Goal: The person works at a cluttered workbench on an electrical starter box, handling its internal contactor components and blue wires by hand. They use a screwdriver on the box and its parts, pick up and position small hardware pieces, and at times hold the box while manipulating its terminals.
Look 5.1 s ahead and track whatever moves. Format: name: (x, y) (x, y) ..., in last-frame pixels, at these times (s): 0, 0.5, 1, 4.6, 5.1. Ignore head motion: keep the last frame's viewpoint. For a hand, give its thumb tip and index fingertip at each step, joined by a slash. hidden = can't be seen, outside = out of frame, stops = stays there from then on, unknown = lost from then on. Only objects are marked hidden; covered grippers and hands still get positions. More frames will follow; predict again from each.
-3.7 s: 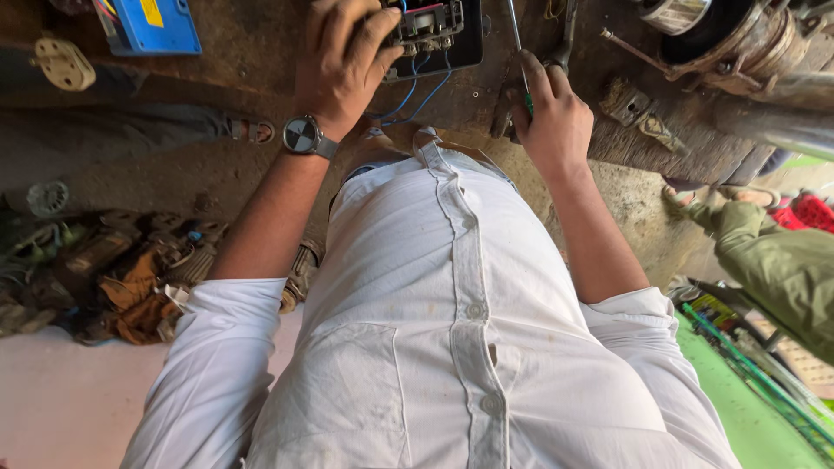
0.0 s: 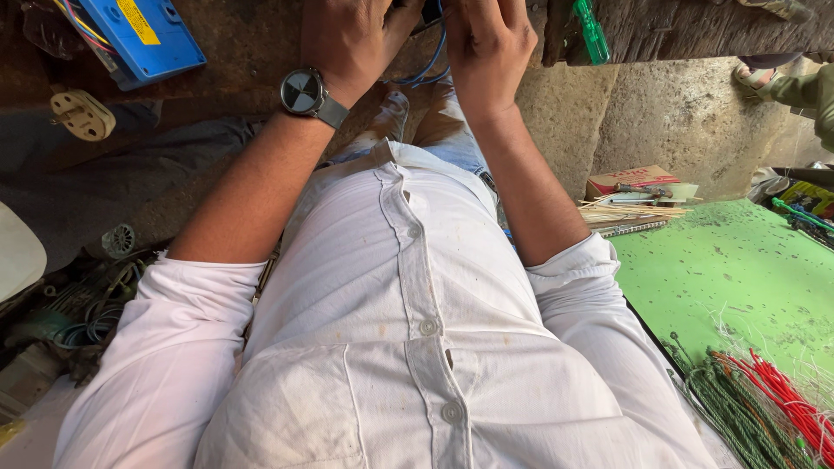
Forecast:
right hand: (454, 0)/outside outside/(466, 3) (446, 10)/(454, 3) (460, 27)/(479, 49) (449, 21)/(456, 18)

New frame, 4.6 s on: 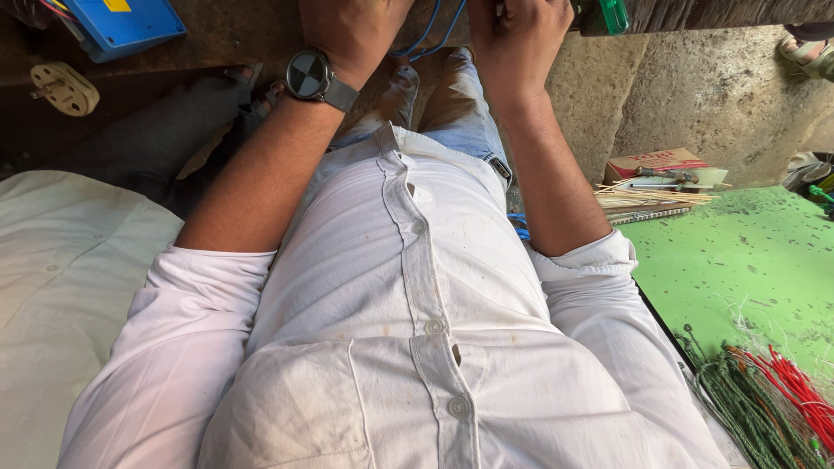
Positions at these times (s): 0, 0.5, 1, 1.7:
green-handled screwdriver: (612, 13) (612, 13) (612, 13) (419, 10)
right hand: outside/(495, 13) outside (424, 11)/outside (462, 52)/(457, 40)

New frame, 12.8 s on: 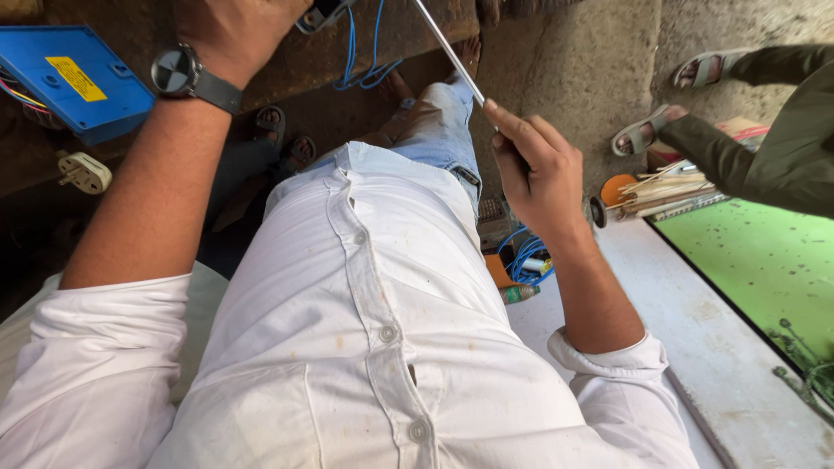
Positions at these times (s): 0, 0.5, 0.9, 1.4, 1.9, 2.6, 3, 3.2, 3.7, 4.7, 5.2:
green-handled screwdriver: (467, 78) (449, 64) (457, 72) outside outside outside stops
right hand: (502, 144)/(489, 106) (485, 146)/(467, 104) (480, 141)/(469, 103) (491, 72)/(478, 30) outside outside outside (447, 12)/outside outside outside outside

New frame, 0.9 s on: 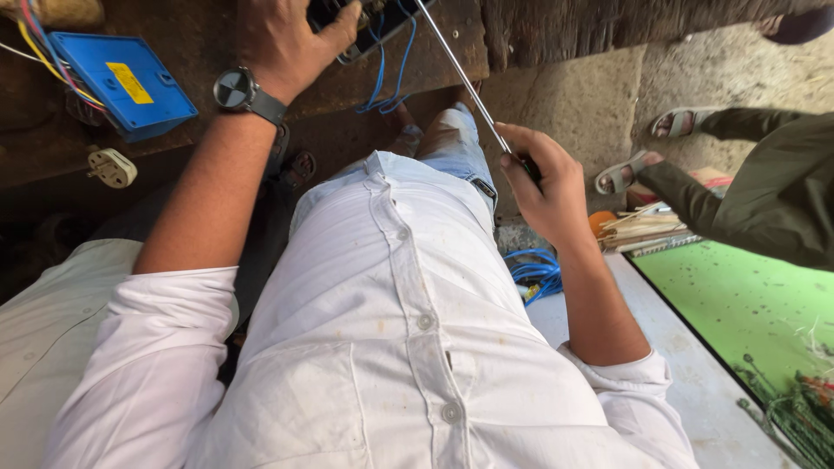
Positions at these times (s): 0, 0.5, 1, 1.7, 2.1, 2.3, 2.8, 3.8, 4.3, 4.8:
green-handled screwdriver: (480, 104) (522, 15) outside (453, 3) stops
black starter box with contactor and blue wires: hidden outside outside outside outside outside outside (263, 19) (264, 14) (258, 18)
right hand: (508, 163)/(502, 130) (523, 106)/(517, 72) (445, 39)/outside (513, 36)/outside (500, 41)/(487, 11) (488, 54)/(475, 29) (490, 25)/(484, 16) outside outside outside

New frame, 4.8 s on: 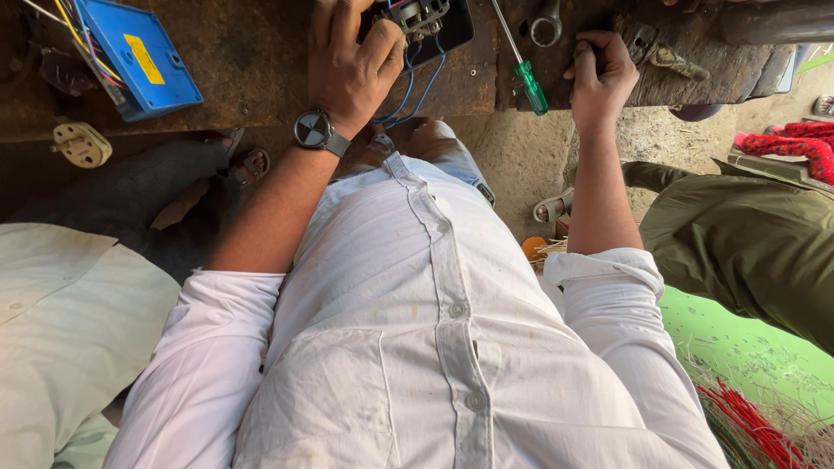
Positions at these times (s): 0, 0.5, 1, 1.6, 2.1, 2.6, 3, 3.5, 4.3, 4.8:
black starter box with contactor and blue wires: (417, 12) (416, 18) (422, 16) (401, 11) (361, 18) (332, 12) (325, 16) (326, 20) (333, 24) (317, 16)
left hand: (397, 22)/(395, 25) (394, 35)/(391, 35) (414, 29)/(397, 35) (398, 42)/(390, 44) (374, 63)/(363, 69) (342, 53)/(333, 59) (330, 47)/(321, 55) (330, 47)/(321, 56) (332, 51)/(326, 59) (329, 58)/(321, 62)
right hand: (584, 25)/(576, 22) (582, 31)/(573, 28) (588, 29)/(580, 24) (571, 42)/(564, 38) (533, 67)/(529, 61) (508, 66)/(507, 59) (500, 66)/(499, 57) stops

